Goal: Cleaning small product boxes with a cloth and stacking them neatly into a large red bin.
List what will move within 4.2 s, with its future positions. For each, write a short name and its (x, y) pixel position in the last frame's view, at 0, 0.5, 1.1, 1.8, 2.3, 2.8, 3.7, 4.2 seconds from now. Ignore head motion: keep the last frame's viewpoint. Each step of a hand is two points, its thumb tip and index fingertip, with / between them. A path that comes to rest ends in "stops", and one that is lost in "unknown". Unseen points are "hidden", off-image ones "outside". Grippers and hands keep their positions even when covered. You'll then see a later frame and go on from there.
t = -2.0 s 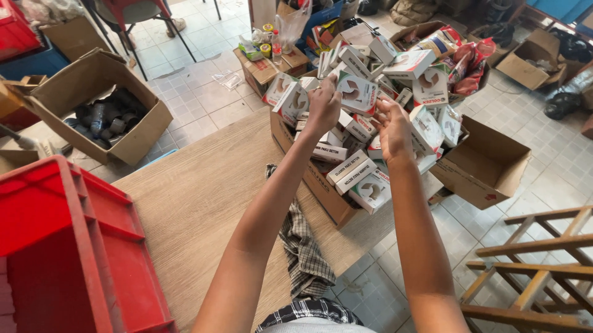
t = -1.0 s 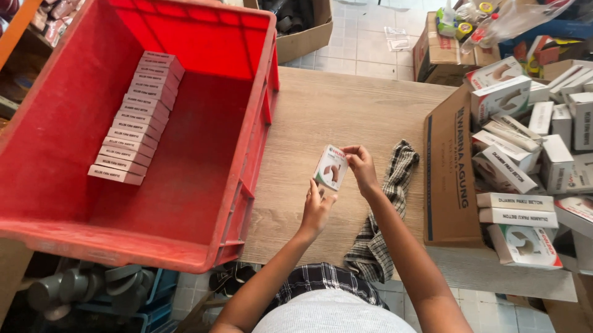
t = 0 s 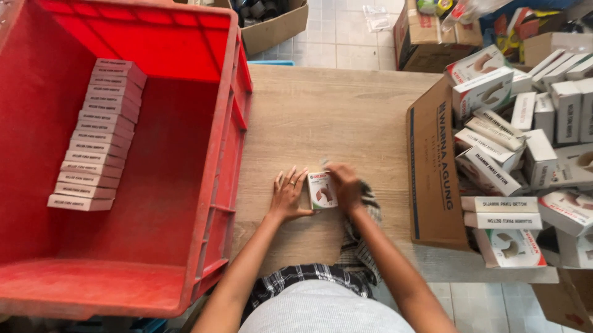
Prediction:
right hand: (332, 170)/(326, 166) (312, 200)/(314, 183) (312, 211)/(313, 192) (309, 202)/(316, 183) (316, 196)/(324, 177) (329, 199)/(327, 184) (323, 216)/(317, 203) (320, 197)/(323, 180)

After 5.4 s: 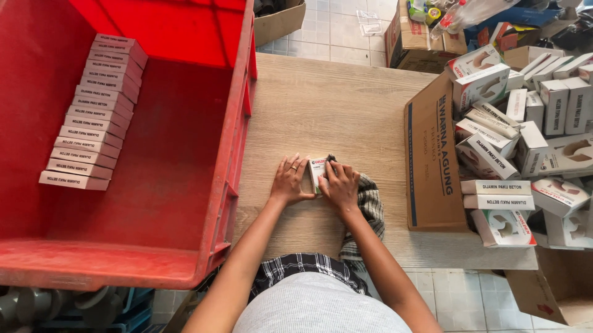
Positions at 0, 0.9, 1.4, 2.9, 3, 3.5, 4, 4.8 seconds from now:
black and white plaid cloth: (367, 211) (363, 207) (364, 207) (364, 202) (365, 205) (367, 205) (366, 202) (364, 196)
right hand: (317, 179)/(326, 164) (305, 179)/(315, 162) (315, 199)/(321, 179) (308, 189)/(314, 165) (314, 198)/(315, 175) (314, 192)/(319, 170) stops

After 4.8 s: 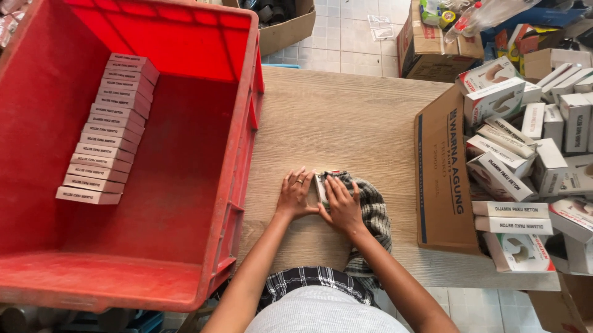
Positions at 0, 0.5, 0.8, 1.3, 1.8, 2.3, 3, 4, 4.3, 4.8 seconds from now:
left hand: (320, 211)/(313, 173) (317, 210)/(313, 174) (313, 208)/(314, 173) (320, 214)/(314, 173) (318, 213)/(314, 173) (315, 211)/(314, 174) (310, 205)/(312, 173) (317, 213)/(312, 174) (317, 209)/(312, 173) (320, 214)/(311, 174)
right hand: (318, 204)/(325, 181) (312, 205)/(323, 182) (312, 205)/(322, 183) (323, 216)/(330, 195) (318, 225)/(322, 204) (311, 200)/(318, 179) (310, 201)/(315, 182) (315, 216)/(320, 194) (314, 198)/(322, 177) (321, 213)/(325, 192)

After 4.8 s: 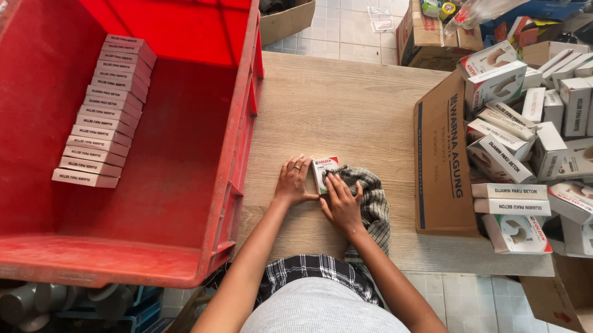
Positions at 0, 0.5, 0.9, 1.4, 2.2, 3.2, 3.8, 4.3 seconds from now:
small white product box with red and green corners: (326, 175) (327, 174) (325, 174) (329, 172) (325, 180) (315, 179) hidden hidden
left hand: (319, 199)/(311, 160) (320, 200)/(311, 159) (320, 200)/(311, 159) (327, 203)/(323, 155) (330, 201)/(325, 161) (321, 196)/(316, 164) stops
right hand: (321, 198)/(325, 177) (321, 209)/(327, 187) (320, 192)/(328, 172) (327, 206)/(328, 182) (319, 210)/(324, 188) (315, 186)/(313, 169) (310, 189)/(313, 169) (311, 190)/(313, 168)

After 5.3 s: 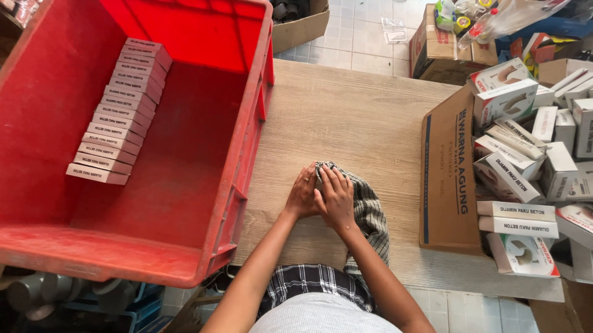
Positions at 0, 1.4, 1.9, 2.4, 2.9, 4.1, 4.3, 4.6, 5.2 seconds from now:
small white product box with red and green corners: hidden (327, 191) (322, 192) (327, 195) (328, 198) (322, 180) (326, 181) (323, 178) (319, 178)
black and white plaid cloth: (365, 210) (369, 219) (369, 215) (370, 215) (372, 216) (372, 224) (374, 218) (373, 211) (369, 210)
left hand: (324, 207)/(321, 171) (330, 213)/(322, 170) (325, 217)/(322, 174) (320, 214)/(317, 175) (322, 216)/(318, 177) (328, 202)/(304, 169) (327, 202)/(308, 170) (321, 193)/(311, 163) (313, 192)/(310, 166)
right hand: (314, 194)/(320, 172) (333, 218)/(334, 200) (315, 216)/(321, 193) (317, 179)/(322, 176) (330, 172)/(330, 179) (331, 204)/(343, 188) (336, 191)/(348, 177) (337, 187)/(345, 172) (307, 200)/(317, 177)

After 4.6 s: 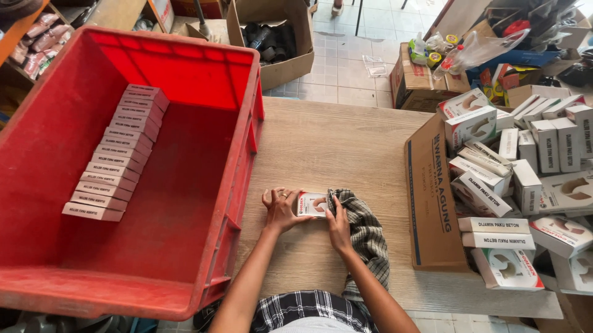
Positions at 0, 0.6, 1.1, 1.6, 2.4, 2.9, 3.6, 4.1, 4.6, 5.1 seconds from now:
small white product box with red and green corners: (313, 204) (310, 205) (306, 205) (304, 207) (305, 209) (305, 210) (316, 209) (316, 211) (307, 192) (322, 213)
black and white plaid cloth: (363, 234) (359, 233) (353, 232) (352, 233) (351, 232) (355, 235) (362, 256) (357, 255) (353, 247) (347, 260)
left hand: (312, 219)/(302, 191) (304, 219)/(301, 193) (302, 214)/(302, 194) (303, 218)/(302, 194) (304, 220)/(299, 196) (306, 222)/(300, 197) (307, 224)/(300, 197) (307, 227)/(301, 197) (315, 200)/(310, 202) (315, 206)/(329, 221)
right hand: (327, 212)/(334, 198) (299, 227)/(307, 204) (290, 238)/(298, 207) (296, 239)/(300, 209) (291, 233)/(296, 203) (302, 208)/(301, 194) (325, 203)/(327, 196) (334, 200)/(319, 205) (315, 210)/(311, 191) (318, 193)/(311, 183)

